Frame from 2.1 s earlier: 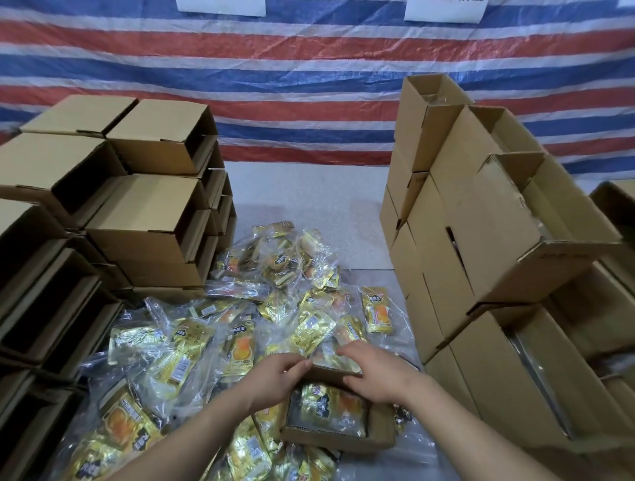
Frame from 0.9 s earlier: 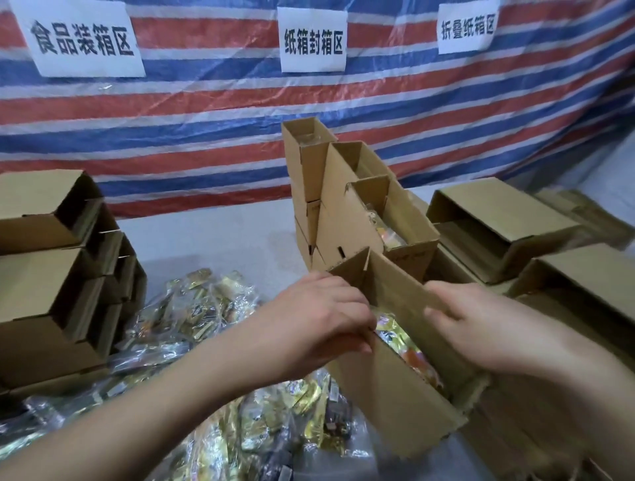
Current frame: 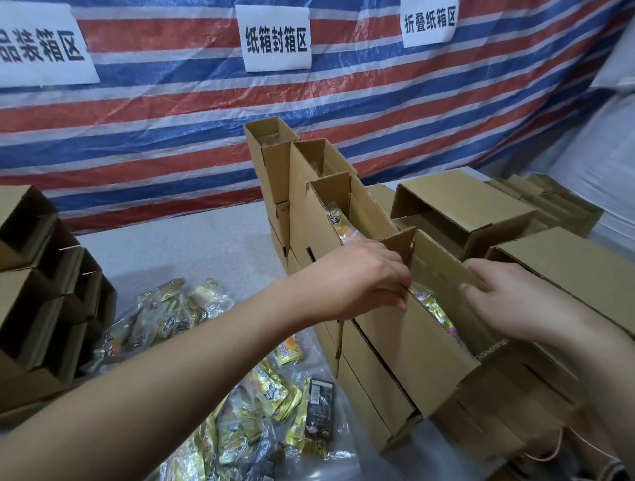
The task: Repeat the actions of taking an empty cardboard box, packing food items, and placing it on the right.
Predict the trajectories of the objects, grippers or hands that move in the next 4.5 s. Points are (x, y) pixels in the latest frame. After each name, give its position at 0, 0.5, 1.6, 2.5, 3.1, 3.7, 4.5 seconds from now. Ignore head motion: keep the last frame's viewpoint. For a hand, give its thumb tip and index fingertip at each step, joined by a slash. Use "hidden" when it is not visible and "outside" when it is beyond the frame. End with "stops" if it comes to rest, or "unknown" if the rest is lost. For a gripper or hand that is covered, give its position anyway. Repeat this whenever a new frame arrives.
open brown cardboard box: (427, 319) (420, 318) (399, 333) hidden hidden hidden (380, 332)
open brown cardboard box: outside outside outside outside hidden outside (228, 474)
left hand: (407, 299)/(401, 292) (403, 294)/(396, 285) (297, 258)/(304, 241) outside outside outside (156, 450)/(160, 454)
right hand: (459, 281)/(459, 277) (454, 276)/(453, 259) (315, 234)/(326, 221) outside outside outside (239, 436)/(233, 439)

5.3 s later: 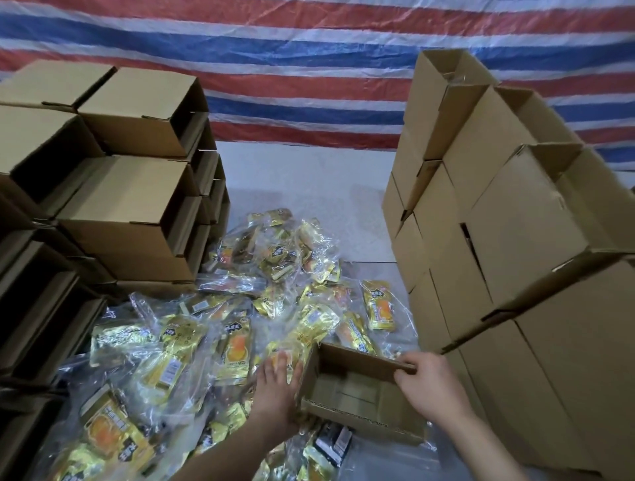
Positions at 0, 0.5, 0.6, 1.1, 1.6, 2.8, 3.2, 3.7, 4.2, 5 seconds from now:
open brown cardboard box: (365, 394) (374, 359) (376, 354) (360, 354) (366, 345) (375, 383) (332, 428) (328, 424) (320, 398) (299, 453)
clear bag of dark and gold snack packets: (327, 446) (327, 446) (327, 446) (326, 425) (326, 413) (267, 395) (249, 314) (260, 318) (254, 310) (294, 294)
left hand: (306, 415)/(293, 363) (310, 356)/(300, 305) (313, 358)/(299, 318) (316, 460)/(345, 427) (306, 429)/(328, 399) (250, 353)/(261, 338) (217, 290)/(231, 288) (238, 273)/(257, 282) (237, 267)/(246, 293) (295, 234)/(300, 225)
right hand: (400, 375)/(398, 380) (419, 352)/(408, 348) (420, 350)/(411, 344) (405, 346)/(397, 337) (411, 341)/(401, 332) (423, 371)/(415, 374) (369, 415)/(364, 424) (369, 411)/(360, 414) (353, 380)/(354, 373) (293, 287)/(313, 230)

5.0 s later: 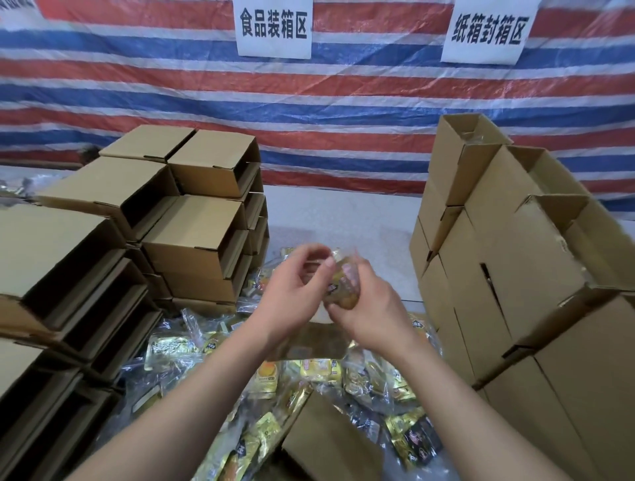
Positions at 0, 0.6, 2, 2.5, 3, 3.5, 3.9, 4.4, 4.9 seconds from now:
open brown cardboard box: (322, 446) (322, 446) (337, 451) (339, 423) (338, 414) (338, 423) (341, 417) (343, 418) (343, 425)
clear bag of dark and gold snack packets: (325, 307) (349, 327) (374, 348) (331, 396) (316, 416) (315, 430) (314, 428) (316, 423) (330, 426)
left hand: (329, 259)/(333, 252) (337, 302)/(362, 305) (330, 409)/(320, 396) (315, 375)/(322, 377) (317, 373)/(319, 380) (319, 382)/(323, 388) (321, 374)/(321, 381) (320, 377)/(319, 384) (325, 368)/(326, 375)
right hand: (324, 304)/(343, 258) (340, 288)/(343, 292) (365, 328)/(361, 327) (326, 413)/(311, 384) (307, 436)/(315, 408) (326, 432)/(321, 409) (326, 437)/(327, 430) (316, 415)/(317, 429) (336, 406)/(328, 403)

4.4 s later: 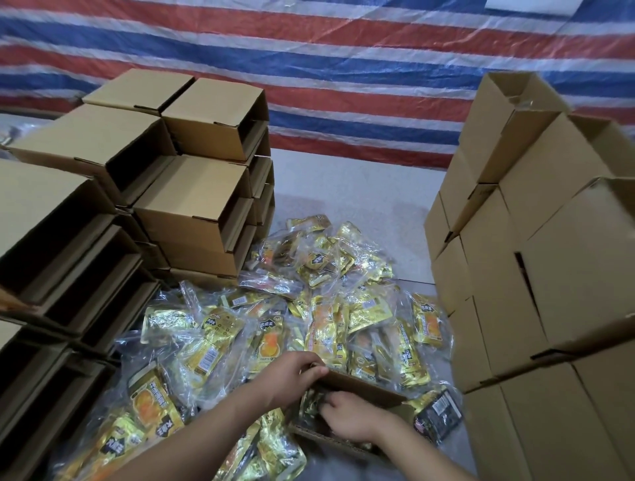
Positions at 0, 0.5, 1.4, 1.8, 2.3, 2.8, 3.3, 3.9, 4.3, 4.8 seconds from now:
clear bag of dark and gold snack packets: (319, 410) (336, 418) (336, 418) (336, 418) (336, 418) (336, 418) hidden hidden hidden hidden
clear bag of gold snack packets: (327, 332) (327, 332) (328, 336) (366, 300) (398, 324) (384, 375) (326, 405) (319, 412) (324, 412) (343, 420)
left hand: (326, 365)/(325, 371) (333, 355)/(333, 361) (344, 332)/(304, 307) (372, 297)/(356, 283) (353, 304)/(350, 289) (318, 364)/(317, 372) (317, 357)/(315, 376) (318, 357)/(312, 380) (322, 354)/(316, 375) (321, 355)/(318, 376)
right hand: (320, 402)/(320, 414) (344, 399)/(334, 393) (361, 394)/(354, 392) (385, 283)/(383, 282) (404, 276)/(374, 281) (366, 362)/(352, 341) (322, 423)/(328, 417) (319, 406)/(322, 431) (327, 404)/(339, 427) (361, 387)/(358, 356)

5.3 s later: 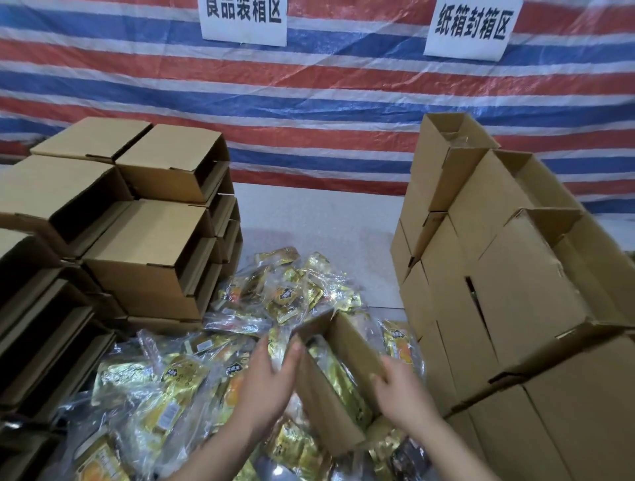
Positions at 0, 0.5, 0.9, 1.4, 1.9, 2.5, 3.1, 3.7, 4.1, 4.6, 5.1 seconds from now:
open brown cardboard box: (337, 382) (375, 273) (386, 240) (383, 250) (384, 248) (384, 254) stops
open brown cardboard box: (20, 278) (20, 278) (20, 278) (20, 278) (20, 278) (20, 278) (20, 278) outside (53, 278) (314, 450) outside
clear bag of gold snack packets: (337, 382) (370, 277) (380, 237) (379, 246) stops
left hand: (300, 341)/(269, 326) (356, 296)/(356, 289) (370, 252)/(369, 253) (374, 251)/(371, 259) (382, 243)/(373, 258) (343, 265)/(341, 273) (229, 264)/(232, 288) outside outside (284, 396)/(292, 401) (322, 471)/(313, 478)
right hand: (372, 376)/(370, 379) (394, 288)/(391, 289) (387, 252)/(387, 262) (391, 258)/(391, 276) (392, 253)/(388, 273) (378, 267)/(368, 279) (280, 258)/(268, 264) (59, 260)/(69, 246) (56, 230)/(24, 182) (331, 400)/(339, 401) outside/(365, 475)

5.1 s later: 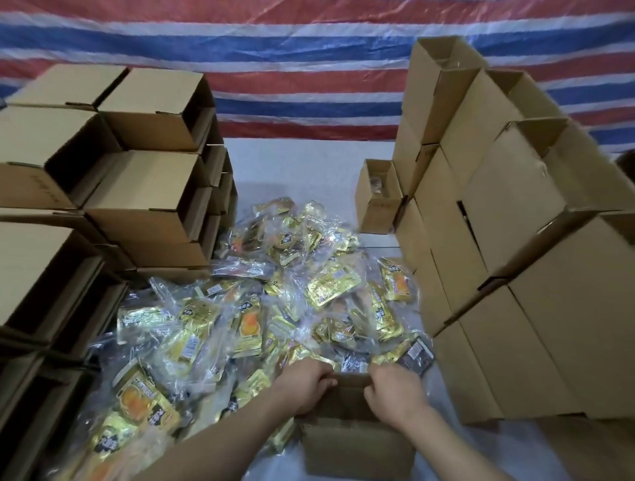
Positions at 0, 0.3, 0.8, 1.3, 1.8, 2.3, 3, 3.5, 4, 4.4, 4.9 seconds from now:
open brown cardboard box: (355, 424) (347, 410) (360, 430) (360, 430) (360, 430) (360, 430) (359, 424) stops
clear bag of gold snack packets: (306, 357) (306, 357) (306, 357) (325, 362) (347, 293) (397, 290) (393, 371) (340, 424) (332, 426) (344, 425) (341, 430)
left hand: (333, 376)/(325, 383) (326, 366)/(320, 373) (304, 360)/(317, 339) (308, 377)/(320, 337) (355, 303)/(329, 264) (395, 298)/(371, 254) (323, 389)/(321, 394) (321, 382)/(314, 388) (324, 387)/(313, 395) (325, 384)/(316, 390) (335, 390)/(321, 392)
right hand: (369, 382)/(371, 378) (363, 375)/(362, 372) (355, 387)/(366, 384) (359, 356)/(365, 365) (364, 293)/(357, 284) (398, 256)/(354, 264) (380, 338)/(359, 314) (336, 410)/(333, 413) (337, 422)/(336, 411) (347, 398)/(336, 414) (330, 409)/(321, 415)

